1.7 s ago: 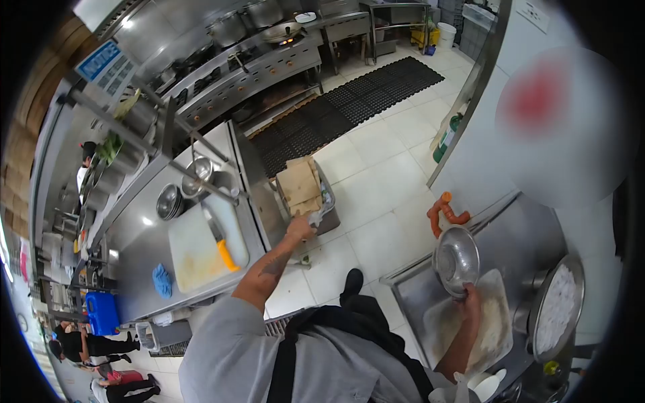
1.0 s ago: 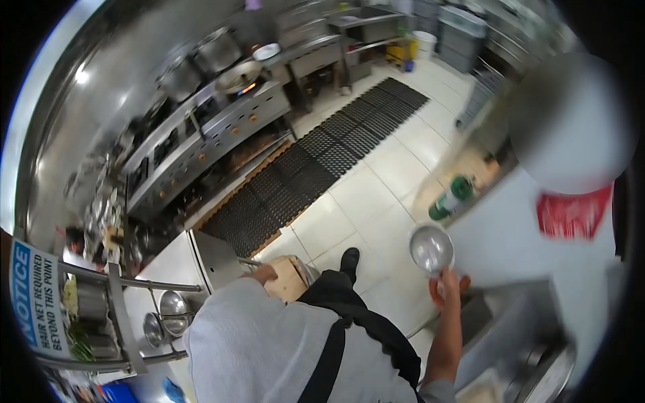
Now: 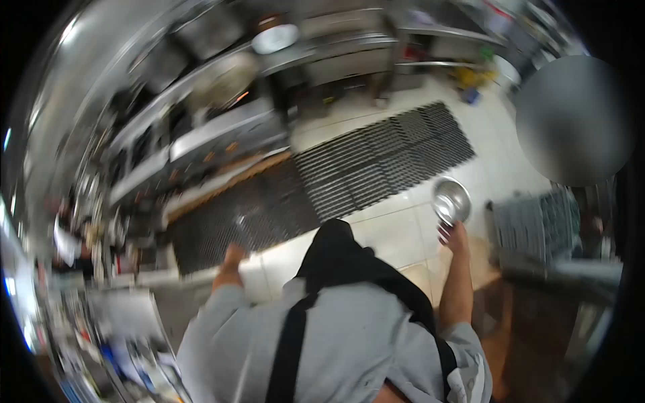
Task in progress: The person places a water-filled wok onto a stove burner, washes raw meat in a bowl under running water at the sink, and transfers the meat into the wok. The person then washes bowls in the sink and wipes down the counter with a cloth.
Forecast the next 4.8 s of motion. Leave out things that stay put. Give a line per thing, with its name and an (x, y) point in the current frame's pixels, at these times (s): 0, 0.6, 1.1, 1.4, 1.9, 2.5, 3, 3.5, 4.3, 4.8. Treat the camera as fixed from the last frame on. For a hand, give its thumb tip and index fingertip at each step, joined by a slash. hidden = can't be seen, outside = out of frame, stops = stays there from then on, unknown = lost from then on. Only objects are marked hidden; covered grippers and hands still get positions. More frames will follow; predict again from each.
shallow steel bowl: (450, 200) (488, 173) (509, 95) (488, 22) (406, 3) outside stops
crumpled purple cloth: (422, 17) (422, 17) (422, 17) (422, 12) (402, 9) (426, 11) stops
left hand: (245, 254)/(242, 249) (394, 54)/(389, 57) (445, 18)/(442, 16) (431, 10)/(427, 6) (412, 11)/(405, 6) (441, 4)/(439, 1) (442, 4)/(440, 2) outside outside outside
right hand: (455, 221)/(447, 221) (489, 184)/(483, 188) (513, 105)/(510, 108) (496, 32)/(495, 35) outside/(424, 6) outside outside outside stops

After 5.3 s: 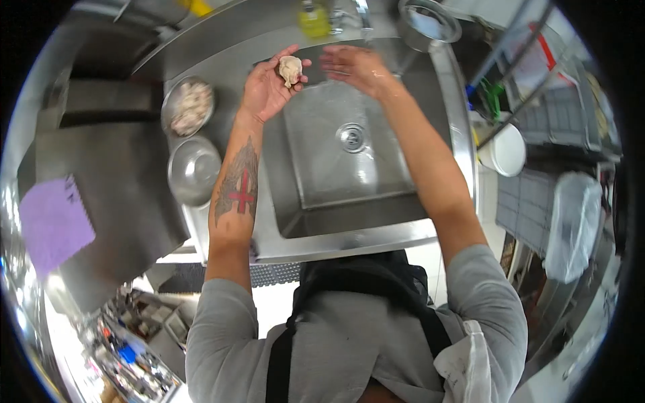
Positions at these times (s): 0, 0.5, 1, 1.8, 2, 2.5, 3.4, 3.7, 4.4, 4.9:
deep steel mixing bowl: (188, 106) (188, 106) (188, 106) (188, 106) (188, 106) (188, 106) (188, 106) (193, 104) (387, 88) (382, 87)
pile of raw meat pieces: (190, 108) (190, 108) (190, 108) (190, 108) (190, 108) (190, 108) (190, 108) (195, 105) (393, 97) (366, 89)
single raw meat piece: (290, 70) (387, 70) (387, 71) (338, 98) (296, 99) (178, 107) (170, 95) hidden hidden hidden
left hand: (280, 60)/(300, 48) (392, 49)/(398, 52) (393, 60)/(392, 65) (343, 107)/(342, 95) (303, 103)/(295, 92) (176, 106)/(175, 99) (179, 100)/(171, 96) (172, 121)/(171, 122) (362, 93)/(358, 93) (361, 97)/(356, 98)
right hand: (338, 51)/(327, 50) (392, 71)/(395, 58) (392, 75)/(390, 69) (348, 68)/(350, 74) (343, 69)/(343, 75) (354, 75)/(349, 82) (353, 70)/(347, 75) (355, 69)/(351, 75) (369, 81)/(380, 68) (372, 86)/(365, 66)

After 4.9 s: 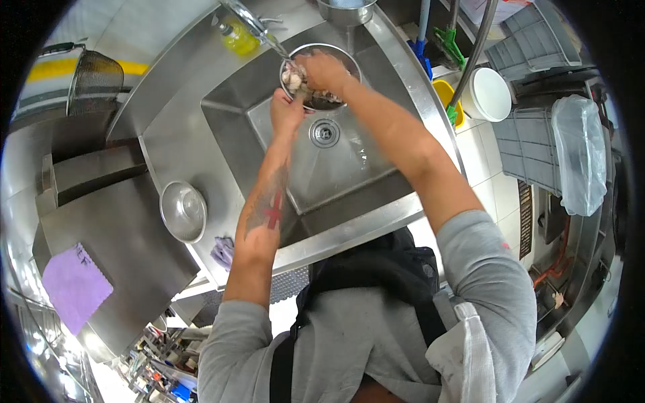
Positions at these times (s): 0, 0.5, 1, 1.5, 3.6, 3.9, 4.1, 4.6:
deep steel mixing bowl: (321, 77) (306, 89) (275, 167) (236, 224) (271, 195) (283, 245) (283, 290) (261, 363)
pile of raw meat pieces: (307, 84) (302, 99) (269, 145) (219, 185) (277, 190) (289, 235) (287, 277) (264, 355)
chrome faucet handle: (272, 22) (272, 22) (272, 22) hidden (267, 22) (254, 24) hidden hidden
left hand: (301, 94)/(296, 97) (291, 117)/(285, 118) (259, 202)/(250, 211) (223, 256)/(214, 265) (264, 234)/(259, 225) (276, 280)/(272, 273) (284, 320)/(280, 314) (273, 375)/(272, 375)
right hand: (311, 79)/(298, 62) (313, 88)/(324, 70) (244, 162)/(292, 125) (190, 185)/(257, 135) (275, 21)/(275, 19) (346, 140)/(347, 127) (335, 183)/(338, 171) (297, 295)/(296, 288)

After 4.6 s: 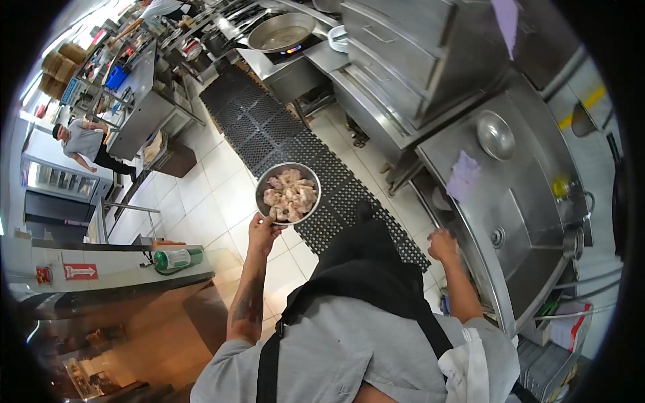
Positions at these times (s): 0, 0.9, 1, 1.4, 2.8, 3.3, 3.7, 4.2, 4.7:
deep steel mixing bowl: (288, 193) (259, 28) (264, 28) (274, 28) (283, 80) (278, 26) (267, 28) (274, 22) (296, 45)
pile of raw meat pieces: (289, 195) (265, 35) (272, 35) (285, 38) (279, 40) stops
left hand: (274, 216)/(272, 213) (248, 31)/(247, 32) (257, 27)/(255, 28) (271, 19)/(271, 21) (239, 65)/(241, 68) (239, 40)/(237, 43) (229, 58)/(230, 63) (244, 70)/(247, 73) (241, 65)/(246, 73)
right hand: (426, 241)/(430, 238) (367, 147)/(365, 148) (363, 175)/(359, 177) (276, 231)/(274, 231) (270, 93)/(271, 95) (279, 30)/(287, 30) (274, 25)/(280, 23) (274, 25)/(281, 25) (282, 55)/(284, 58)

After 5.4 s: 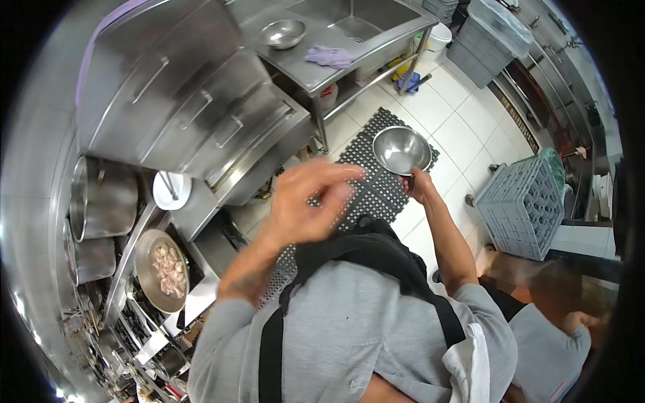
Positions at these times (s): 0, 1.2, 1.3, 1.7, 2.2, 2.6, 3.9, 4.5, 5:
deep steel mixing bowl: (401, 150) (348, 24) (350, 15) (351, 3) outside outside outside (360, 12) (350, 8)
light blue sponge: hidden hidden hidden outside outside outside hidden (351, 5) (354, 3)
left hand: (339, 191)/(347, 183) (339, 30)/(333, 36) (342, 22)/(339, 29) (349, 8)/(348, 15) outside/(338, 4) outside outside (342, 6)/(349, 10) (342, 4)/(348, 8)
right hand: (409, 168)/(401, 172) outside outside (325, 1)/(324, 1) outside outside outside (351, 2)/(350, 2) (359, 2)/(355, 3)

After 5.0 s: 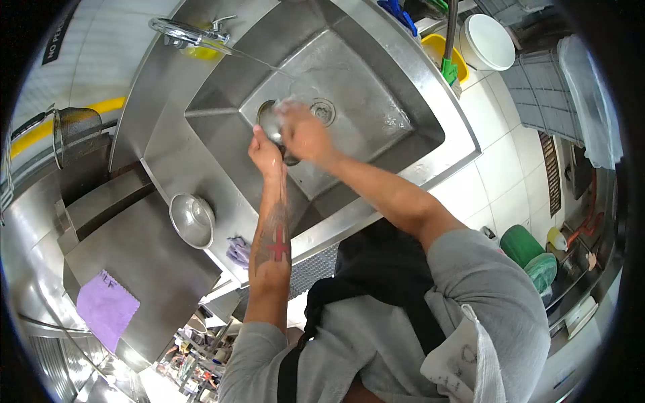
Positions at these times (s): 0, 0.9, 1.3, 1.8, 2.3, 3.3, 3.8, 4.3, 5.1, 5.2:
deep steel mixing bowl: (276, 127) (269, 107) (279, 131) (293, 123) (295, 116) (250, 108) (276, 120) (282, 112) (279, 50) (275, 46)
light blue sponge: (283, 111) (308, 123) (284, 96) (315, 104) (270, 117) (291, 76) (321, 106) (298, 49) outside outside
left hand: (256, 127)/(272, 128) (243, 121)/(253, 112) (259, 146)/(264, 133) (265, 149)/(272, 146) (264, 130)/(286, 125) (239, 134)/(223, 122) (296, 164)/(291, 142) (258, 141)/(257, 130) (264, 32)/(267, 38) (259, 28)/(263, 34)
right hand: (289, 123)/(286, 112) (312, 129)/(309, 112) (276, 103)/(272, 98) (297, 94)/(294, 101) (269, 127)/(273, 115) (276, 90)/(284, 89) (299, 106)/(308, 107) (294, 75)/(288, 81) outside outside

